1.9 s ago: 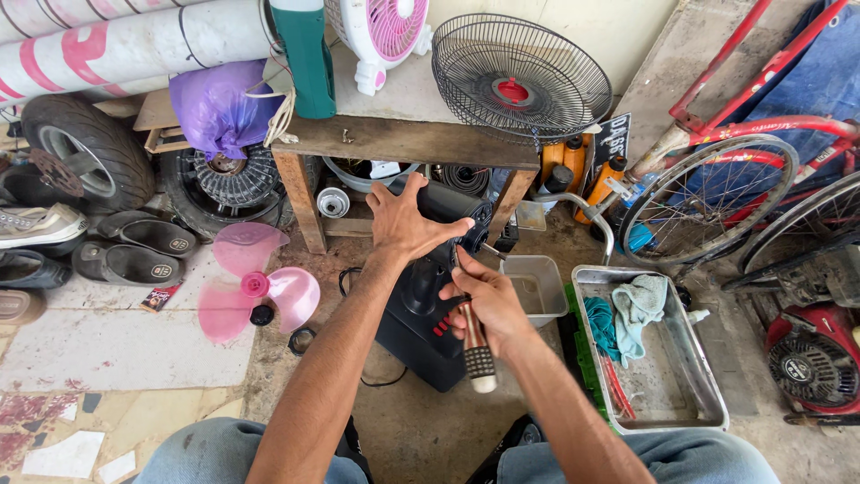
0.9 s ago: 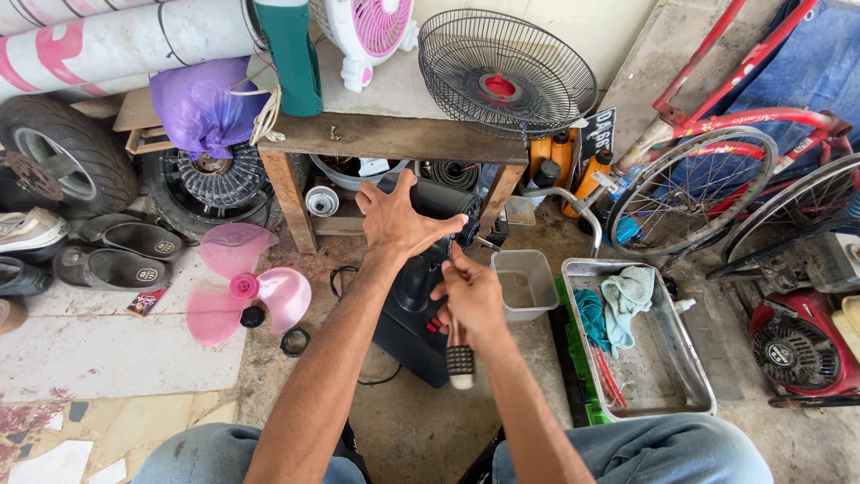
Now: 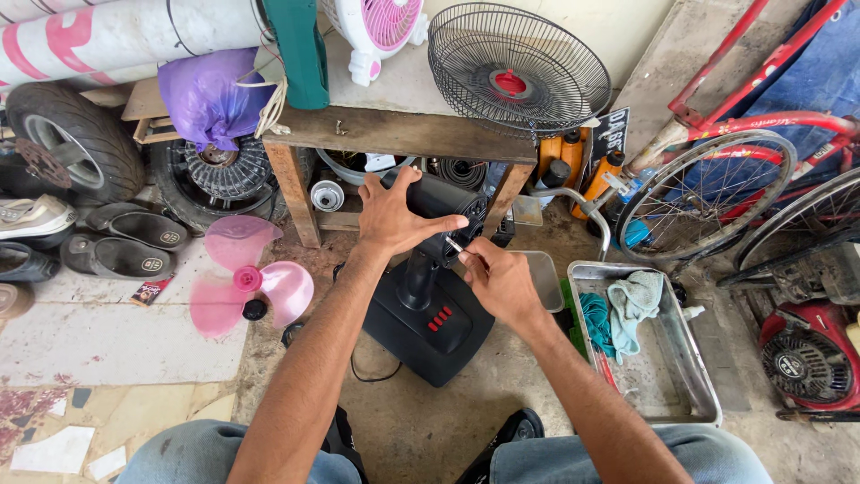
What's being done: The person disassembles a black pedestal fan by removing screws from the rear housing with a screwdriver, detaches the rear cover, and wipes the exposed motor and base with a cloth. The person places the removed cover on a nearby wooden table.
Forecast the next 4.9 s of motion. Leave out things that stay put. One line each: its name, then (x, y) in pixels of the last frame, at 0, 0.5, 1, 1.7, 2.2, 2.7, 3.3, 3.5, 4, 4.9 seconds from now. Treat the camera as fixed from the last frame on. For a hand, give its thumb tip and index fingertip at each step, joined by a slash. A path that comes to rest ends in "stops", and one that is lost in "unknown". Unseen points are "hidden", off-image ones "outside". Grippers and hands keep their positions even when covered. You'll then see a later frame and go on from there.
screwdriver with red and black handle: (474, 262) (459, 261) (477, 322) (472, 321) (479, 317) (480, 313) (483, 330) (476, 329) (460, 332) (451, 338)
left hand: (462, 228)/(417, 174) (443, 196)/(423, 170) (449, 202)/(424, 167) (455, 214)/(421, 165) (452, 215)/(421, 166) (452, 218)/(427, 169) (443, 209)/(420, 166) (432, 205)/(418, 166) (427, 270)/(446, 172) (435, 268)/(475, 189)
right hand: (462, 255)/(468, 258) (451, 253)/(454, 252) (479, 272)/(462, 263) (454, 278)/(443, 247) (463, 275)/(453, 246) (455, 272)/(445, 240) (468, 286)/(453, 248) (462, 281)/(455, 241) (455, 285)/(452, 242) (449, 284)/(455, 250)

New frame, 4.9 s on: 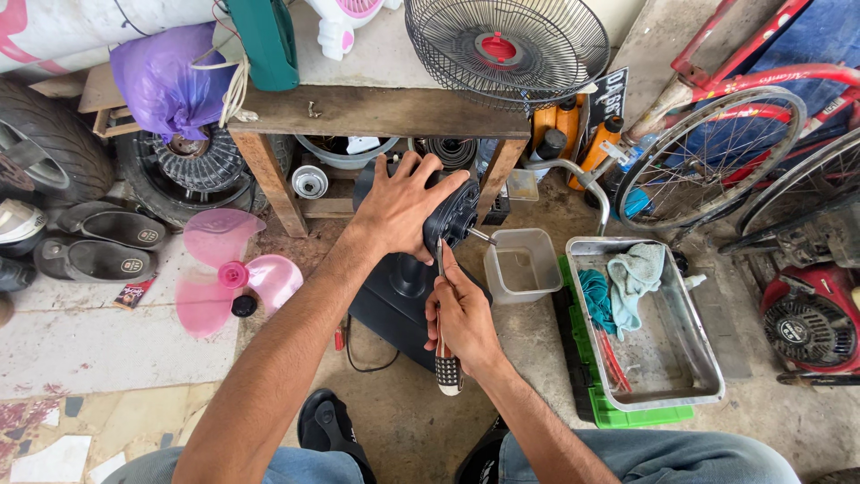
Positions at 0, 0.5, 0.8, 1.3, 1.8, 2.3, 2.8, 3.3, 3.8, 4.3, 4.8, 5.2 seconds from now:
screwdriver with red and black handle: (445, 339) (435, 337) (475, 323) (485, 309) (529, 303) (508, 261) (517, 255) (516, 251) (515, 252) (517, 257) (516, 269) (521, 261)
round black motor cover plate: (458, 218) (457, 221) (467, 223) (465, 234) (454, 238) (457, 242) (454, 236) (456, 236) (457, 233) (457, 236) (463, 242) (465, 240)
black motor housing shell: (403, 195) (396, 193) (399, 189) (416, 186) (417, 181) (422, 183) stops
left hand: (424, 263)/(463, 174) (422, 261)/(475, 181) (419, 245)/(477, 191) (418, 252)/(469, 197) (414, 256)/(464, 201) (430, 252)/(463, 212) (425, 243)/(409, 217) (431, 237)/(406, 243) (429, 234)/(407, 242) (435, 249)/(420, 267) (437, 250)/(420, 269) (437, 247)/(417, 254)
right hand: (440, 281)/(445, 243) (437, 269)/(435, 241) (449, 258)/(436, 239) (443, 254)/(421, 257) (481, 242)/(462, 244) (483, 230)/(487, 217) (485, 226)/(490, 219) (485, 226)/(490, 215) (487, 219)/(492, 219) (487, 225)/(493, 227) (491, 228)/(492, 229) (494, 224)/(491, 217)

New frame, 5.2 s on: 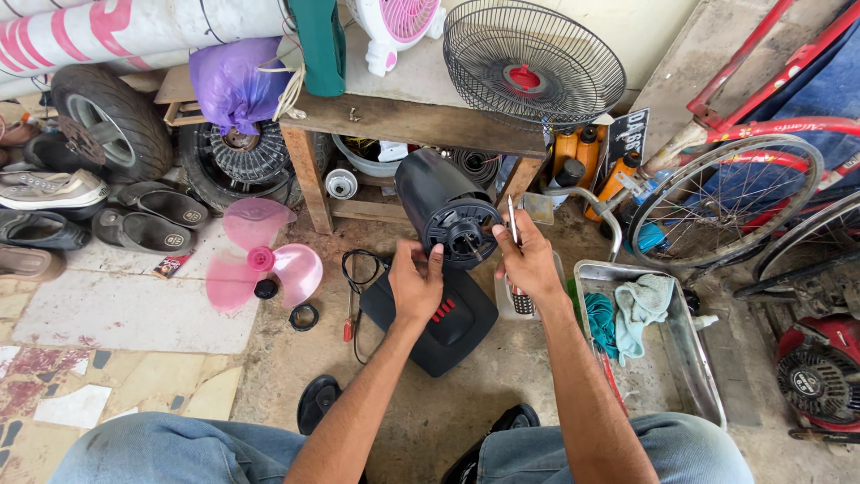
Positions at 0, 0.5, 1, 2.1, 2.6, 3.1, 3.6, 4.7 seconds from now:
screwdriver with red and black handle: (517, 266) (520, 266) (514, 277) (517, 267) (549, 278) (538, 257) (485, 149) (479, 146)
round black motor cover plate: (464, 234) (464, 239) (463, 248) (468, 248) (470, 262) (446, 196) (409, 113) (406, 113)
left hand: (442, 245)/(423, 250) (443, 240)/(420, 239) (445, 241)/(424, 244) (453, 251)/(435, 245) (448, 246)/(434, 243) (407, 174)/(398, 178) (374, 91)/(365, 103) (393, 116)/(375, 108)
right hand: (495, 229)/(495, 223) (496, 233)/(493, 222) (489, 239)/(487, 219) (494, 241)/(487, 224) (505, 250)/(507, 249) (504, 206)/(498, 208) (445, 120)/(449, 130) (444, 133)/(463, 129)

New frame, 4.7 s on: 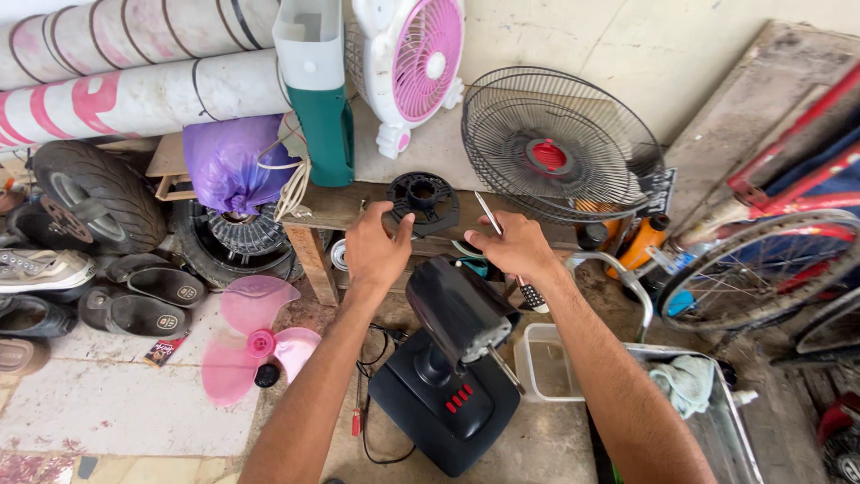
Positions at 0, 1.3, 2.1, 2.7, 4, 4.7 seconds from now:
screwdriver with red and black handle: (515, 266) (541, 439) (548, 442) (549, 465) stops
black motor housing shell: (451, 304) (451, 304) (451, 304) (451, 304) (453, 301) (417, 291)
black fan base with motor: (442, 375) (442, 375) (442, 375) (442, 375) (442, 391) (443, 394)
left hand: (410, 217)/(390, 206) (526, 434)/(516, 421) (526, 426)/(516, 411) (460, 416)/(446, 396) (439, 287)/(434, 299) (396, 287)/(404, 281)
right hand: (469, 237)/(486, 224) (540, 457)/(538, 431) (535, 435)/(541, 417) (518, 330)/(515, 319) (507, 313)/(495, 312) (454, 345)/(506, 288)

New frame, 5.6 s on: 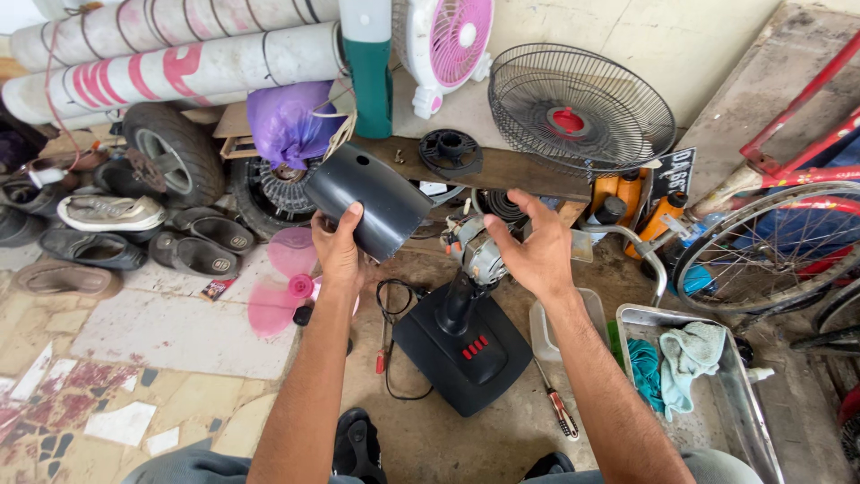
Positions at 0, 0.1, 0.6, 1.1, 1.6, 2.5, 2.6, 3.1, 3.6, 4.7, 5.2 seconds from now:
black motor housing shell: (368, 200) (366, 203) (332, 230) (371, 256) (395, 269) stops
dark teal cloth: (645, 372) (645, 372) (645, 372) (645, 372) (645, 372) (645, 372) (645, 372) (645, 372) (638, 352) (681, 377) (669, 329)
left hand: (357, 206)/(335, 199) (353, 210)/(328, 200) (333, 237)/(290, 220) (380, 273)/(332, 231) (397, 290)/(366, 249) (406, 288)/(381, 254) (416, 289)/(391, 254) (495, 353)/(484, 352) (581, 363)/(580, 330) (567, 356)/(565, 331) (571, 340)/(567, 314)
right hand: (486, 218)/(512, 187) (472, 222)/(491, 193) (393, 258)/(395, 263) (403, 249)/(402, 260) (425, 266)/(417, 280) (417, 292)/(418, 302) (423, 305)/(424, 308) (516, 332)/(523, 330) (622, 360)/(635, 362) (704, 357)/(706, 368) (666, 305)/(666, 299)

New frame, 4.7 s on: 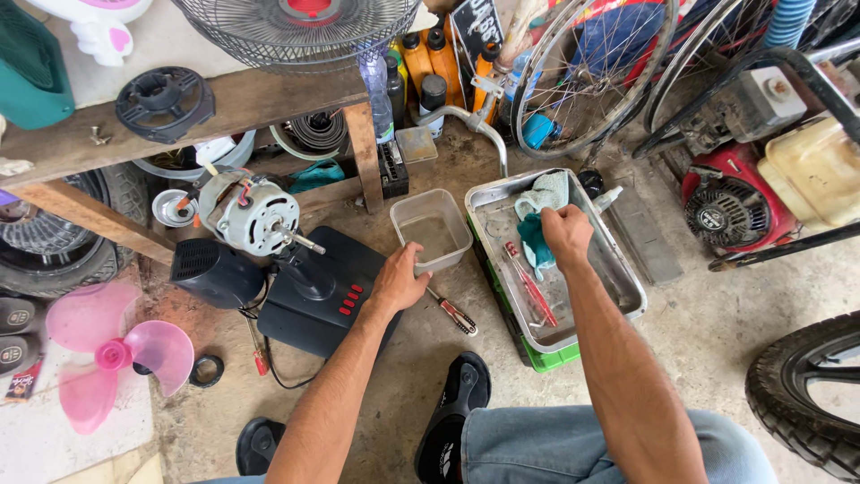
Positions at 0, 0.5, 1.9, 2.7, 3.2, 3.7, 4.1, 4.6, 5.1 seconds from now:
dark teal cloth: (535, 239) (495, 209) (418, 257) (428, 235) (429, 210) (417, 217) (424, 203) (437, 204) (435, 215)
left hand: (429, 273)/(419, 248) (424, 257)/(411, 232) (416, 258)/(407, 259) (410, 240)/(394, 239) (421, 214)/(426, 217) (417, 209)/(421, 214) (414, 207)/(416, 209) (429, 200)/(422, 193) (443, 223)/(434, 211)
right hand: (548, 212)/(554, 220) (489, 184)/(488, 177) (422, 269)/(419, 253) (421, 231)/(423, 234) (418, 185)/(424, 209) (417, 180)/(422, 197) (435, 182)/(426, 195) (437, 193)/(433, 199) (437, 197)/(422, 201)

